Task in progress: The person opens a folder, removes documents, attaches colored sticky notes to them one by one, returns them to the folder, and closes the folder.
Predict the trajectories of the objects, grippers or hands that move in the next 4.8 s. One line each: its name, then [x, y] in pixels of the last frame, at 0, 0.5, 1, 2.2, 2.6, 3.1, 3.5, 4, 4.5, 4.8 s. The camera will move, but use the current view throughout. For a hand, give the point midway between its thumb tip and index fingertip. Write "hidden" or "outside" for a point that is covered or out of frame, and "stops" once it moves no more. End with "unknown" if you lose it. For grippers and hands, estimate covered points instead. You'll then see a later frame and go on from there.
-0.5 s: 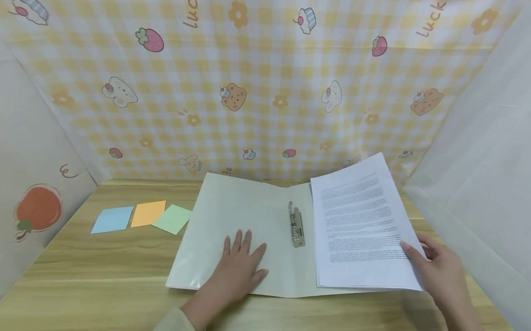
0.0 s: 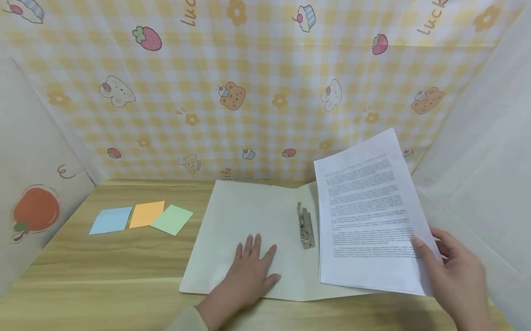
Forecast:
pale lever-clip folder: [292, 235] [296, 235] [274, 226] [340, 234] [332, 239] [320, 242] [325, 234] [324, 233] [335, 230] [340, 229]
stack of printed documents: [368, 217] [361, 212] [335, 219] [288, 225] [281, 228] [264, 228] [268, 238] [267, 238] [261, 238] [265, 242]
left hand: [275, 263] [285, 262] [281, 242] [245, 232] [239, 229] [222, 229] [229, 235] [225, 236] [219, 237] [221, 243]
right hand: [416, 237] [406, 239] [380, 238] [332, 244] [322, 253] [325, 260] [328, 260] [307, 269] [317, 268] [328, 265]

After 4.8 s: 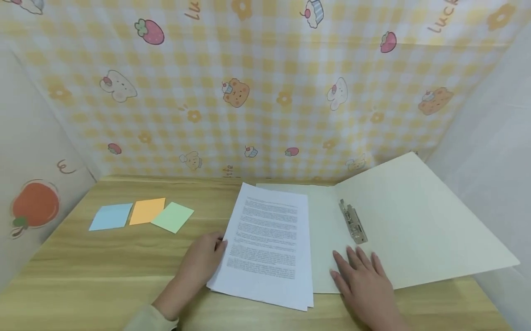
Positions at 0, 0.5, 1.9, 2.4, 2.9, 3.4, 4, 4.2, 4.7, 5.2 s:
pale lever-clip folder: [343, 230] [344, 229] [377, 223] [393, 222] [399, 221] [407, 220] stops
left hand: [222, 243] [223, 247] [216, 246] [221, 248] [221, 251] [246, 270] unknown
right hand: [330, 266] [321, 265] [325, 263] [345, 259] [352, 258] [356, 254] [357, 251] [333, 251] [284, 249] [280, 239]

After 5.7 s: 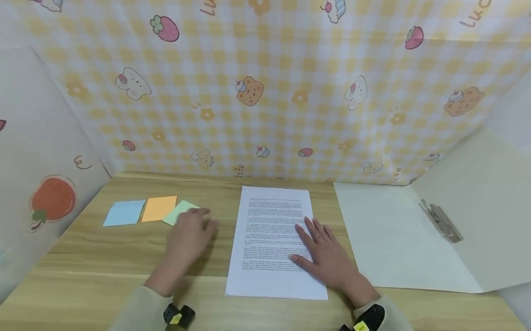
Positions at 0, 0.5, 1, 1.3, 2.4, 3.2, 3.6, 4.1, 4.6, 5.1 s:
green sticky note pad: [179, 211] [186, 214] [187, 215] [187, 215] [195, 210] [211, 211] [212, 214] [219, 217] [235, 223] [250, 231]
orange sticky note pad: [159, 209] [159, 209] [159, 209] [170, 203] [170, 209] stops
left hand: [210, 218] [177, 215] [177, 215] [175, 213] [192, 205] [207, 205] [212, 206] [220, 198] [235, 201] [249, 205]

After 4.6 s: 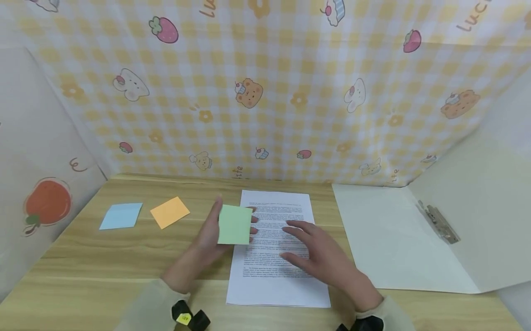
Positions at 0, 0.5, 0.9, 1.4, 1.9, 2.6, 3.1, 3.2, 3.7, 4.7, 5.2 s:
green sticky note pad: [235, 225] [250, 233] [252, 234] [251, 237] [253, 237] [261, 234] [261, 230] [254, 228] [212, 213] [209, 223] [202, 221]
single green sticky note: hidden hidden hidden [252, 226] [262, 220] [274, 216] [286, 207] [295, 201] [297, 200] [287, 206] [280, 209]
left hand: [234, 204] [249, 207] [251, 208] [248, 205] [260, 219] [259, 230] [255, 228] [248, 224] [205, 208] [199, 218] [243, 206]
right hand: [279, 244] [245, 244] [245, 244] [252, 242] [266, 224] [280, 215] [297, 204] [303, 201] [306, 200] [294, 207] [287, 211]

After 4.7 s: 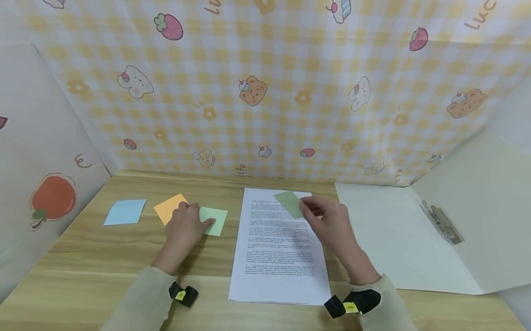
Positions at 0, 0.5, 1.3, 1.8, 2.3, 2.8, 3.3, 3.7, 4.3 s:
single green sticky note: [290, 204] [283, 207] [271, 207] [277, 215] [276, 215] [271, 225] [269, 229] stops
left hand: [202, 216] [246, 204] [257, 204] [261, 203] [259, 207] [252, 216] [248, 218] [250, 227] [252, 233]
right hand: [297, 205] [290, 209] [279, 218] [286, 208] [283, 207] [279, 216] [277, 220] stops

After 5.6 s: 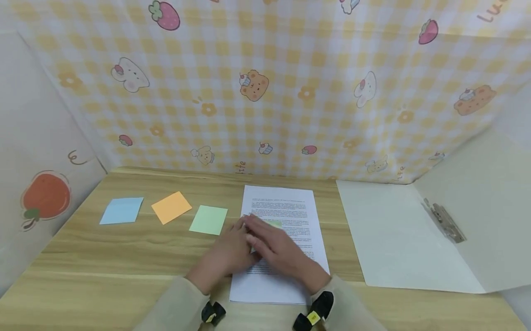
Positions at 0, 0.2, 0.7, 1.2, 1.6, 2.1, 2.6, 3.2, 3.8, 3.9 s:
single green sticky note: [274, 224] [273, 228] [276, 226] [266, 235] stops
orange sticky note pad: [171, 208] [171, 208] [171, 208] [171, 208] [171, 208] [171, 208] [177, 206] [173, 214] [181, 211] [182, 210]
left hand: [258, 239] [257, 239] [260, 238] [258, 242] [256, 234] [191, 199] [170, 201] [167, 206] [176, 192] [179, 190]
right hand: [246, 228] [243, 230] [250, 231] [275, 236] [272, 242] unknown

